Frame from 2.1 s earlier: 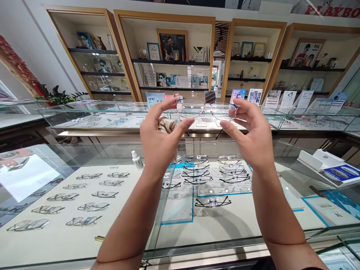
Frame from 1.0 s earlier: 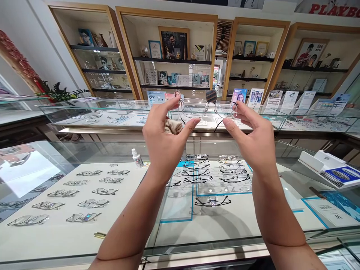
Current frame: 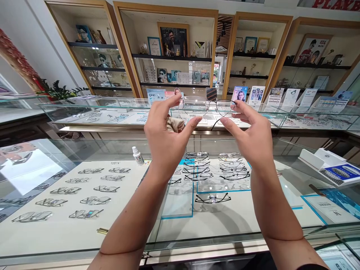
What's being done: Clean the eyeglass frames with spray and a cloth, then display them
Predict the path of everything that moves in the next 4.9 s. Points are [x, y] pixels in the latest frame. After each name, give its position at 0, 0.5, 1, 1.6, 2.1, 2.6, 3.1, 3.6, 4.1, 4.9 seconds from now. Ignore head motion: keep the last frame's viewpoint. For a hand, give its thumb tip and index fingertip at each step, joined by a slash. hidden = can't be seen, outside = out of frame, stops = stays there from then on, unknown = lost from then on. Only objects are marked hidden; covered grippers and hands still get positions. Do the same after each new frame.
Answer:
thin black-rimmed eyeglasses: [208, 106] [207, 105] [206, 104] [206, 103] [206, 104] [204, 104] [202, 105] [201, 105] [201, 107] [206, 109]
beige cleaning cloth: [175, 124] [169, 121] [171, 121] [169, 121] [169, 120] [171, 120] [173, 123] [172, 123] [171, 123] [177, 125]
left hand: [203, 116]/[186, 97] [197, 115]/[181, 94] [201, 116]/[182, 94] [201, 117]/[177, 91] [201, 123]/[175, 93] [197, 116]/[178, 95] [198, 118]/[174, 96] [197, 117]/[173, 96] [196, 120]/[171, 96] [201, 118]/[180, 101]
right hand: [220, 119]/[229, 98] [223, 117]/[229, 98] [222, 118]/[230, 97] [222, 118]/[229, 94] [223, 119]/[231, 94] [221, 118]/[230, 95] [220, 119]/[227, 97] [220, 119]/[226, 98] [236, 109]/[231, 102] [235, 107]/[233, 109]

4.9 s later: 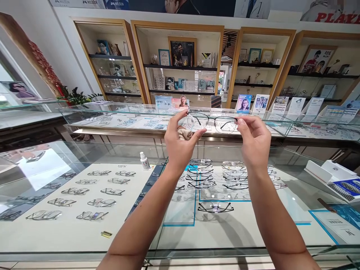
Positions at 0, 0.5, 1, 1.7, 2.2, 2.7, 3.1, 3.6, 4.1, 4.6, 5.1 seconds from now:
thin black-rimmed eyeglasses: [211, 121] [212, 121] [214, 121] [214, 122] [214, 134] [215, 135] [221, 122] [208, 119] [195, 144] [179, 164] [178, 162]
beige cleaning cloth: [184, 134] [185, 134] [187, 135] [183, 133] [190, 139] [190, 140] [188, 138] [193, 138] [180, 139] hidden hidden
left hand: [206, 129]/[188, 112] [207, 130]/[189, 112] [209, 132]/[191, 112] [210, 134]/[190, 107] [218, 151]/[206, 117] [216, 154]/[206, 116] [212, 132]/[204, 130] [214, 131]/[208, 132] [187, 144]/[185, 142] [171, 167]/[173, 166] [172, 168]/[173, 168]
right hand: [239, 119]/[237, 120] [241, 120]/[238, 120] [241, 120]/[239, 119] [239, 122]/[236, 119] [220, 139]/[220, 143] [221, 142]/[219, 143] [222, 131]/[222, 134] [211, 135]/[204, 131] [224, 129]/[250, 150] [219, 135]/[249, 153] [217, 138]/[247, 157]

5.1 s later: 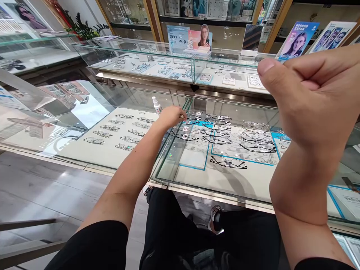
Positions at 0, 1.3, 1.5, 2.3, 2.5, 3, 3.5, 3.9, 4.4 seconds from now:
thin dark-rimmed eyeglasses: [192, 120] [187, 92] [192, 84] [231, 114] [227, 117] [229, 119] [225, 121] stops
beige cleaning cloth: hidden [175, 101] [172, 128] [205, 145] [204, 143] [205, 145] [201, 145] [202, 148] [203, 147]
left hand: [183, 120]/[185, 120] [180, 102]/[188, 95] [185, 97]/[195, 91] [228, 118]/[223, 118] [226, 120]/[220, 122] stops
right hand: [261, 68]/[315, 108] [247, 73]/[301, 105] [220, 88]/[249, 109] [228, 115]/[227, 123] [225, 117]/[223, 124] [228, 115]/[226, 123] [247, 108]/[245, 107] [231, 116]/[246, 97] [233, 118]/[242, 104]

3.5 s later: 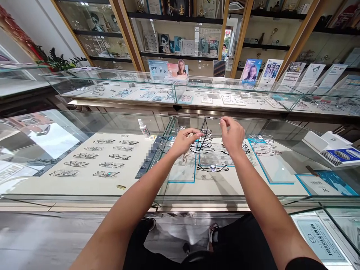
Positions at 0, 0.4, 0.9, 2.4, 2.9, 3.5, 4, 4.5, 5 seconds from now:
thin dark-rimmed eyeglasses: [204, 132] [204, 132] [205, 132] [201, 129] [210, 130] [211, 130] [212, 129] [211, 127] [200, 131]
beige cleaning cloth: [186, 153] [187, 155] [188, 154] [187, 152] [143, 143] [136, 147] stops
small white spray bottle: [144, 128] [144, 128] [144, 128] [144, 128] [144, 128] [144, 128] [140, 123] [173, 131] [182, 134]
left hand: [203, 133]/[202, 136] [205, 133]/[202, 136] [204, 133]/[202, 136] [199, 129]/[199, 132] [132, 110]/[140, 119] [132, 125]/[132, 126] [148, 123]/[146, 122] [158, 113]/[175, 136] [185, 123]/[184, 141]
right hand: [220, 120]/[220, 120] [209, 128]/[218, 112] [212, 130]/[216, 118] [198, 135]/[196, 132] [205, 131]/[202, 132] [206, 131]/[203, 133] [208, 129]/[204, 131] [208, 128]/[203, 132] [197, 135]/[195, 145]

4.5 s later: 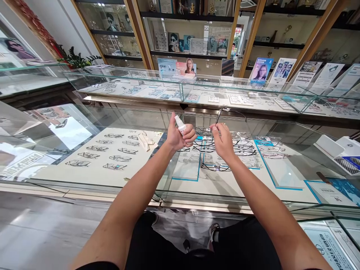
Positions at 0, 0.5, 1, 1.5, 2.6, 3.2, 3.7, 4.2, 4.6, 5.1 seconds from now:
thin dark-rimmed eyeglasses: [217, 125] [207, 129] [204, 128] [210, 125] [211, 127] [212, 127] [212, 126] [213, 125] [215, 125] [217, 125]
beige cleaning cloth: [146, 140] [146, 140] [146, 140] [146, 140] [146, 140] [136, 140] [124, 140] [188, 129] [196, 139] [201, 135]
small white spray bottle: [181, 126] [189, 131] [191, 132] [197, 135] [154, 124] stops
left hand: [166, 109]/[181, 133] [192, 121]/[190, 138] [194, 123]/[191, 140] [196, 127]/[194, 141] [160, 126]/[148, 122] [148, 123]/[144, 125] [123, 107]/[129, 109] [174, 116]/[172, 133] [193, 141]/[182, 149] [199, 133]/[193, 138]
right hand: [214, 126]/[209, 131] [203, 132]/[200, 142] [203, 133]/[200, 143] [210, 125]/[205, 134] [211, 125]/[206, 132] [211, 126]/[206, 133] [211, 125]/[206, 133] [215, 124]/[210, 130] [218, 122]/[213, 128] [221, 120]/[215, 126]

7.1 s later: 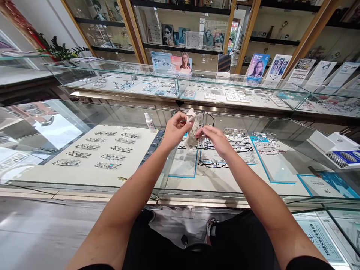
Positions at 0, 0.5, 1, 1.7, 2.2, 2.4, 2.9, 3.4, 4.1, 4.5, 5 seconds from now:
left hand: [196, 122]/[187, 123] [197, 121]/[190, 133] [198, 123]/[195, 134] [197, 124]/[191, 137] [192, 121]/[191, 127] [194, 123]/[193, 126] [198, 128]/[199, 129] [200, 132]/[200, 130] [194, 121]/[199, 127] [201, 130]/[199, 132] [196, 124]/[196, 127]
right hand: [200, 127]/[197, 135] [195, 131]/[194, 141] [196, 132]/[193, 142] [197, 132]/[193, 141] [196, 133]/[192, 142] [196, 133]/[193, 142] [197, 133]/[195, 143] [199, 135]/[197, 145] [201, 132]/[199, 142] [202, 131]/[201, 141] [200, 133]/[199, 143]

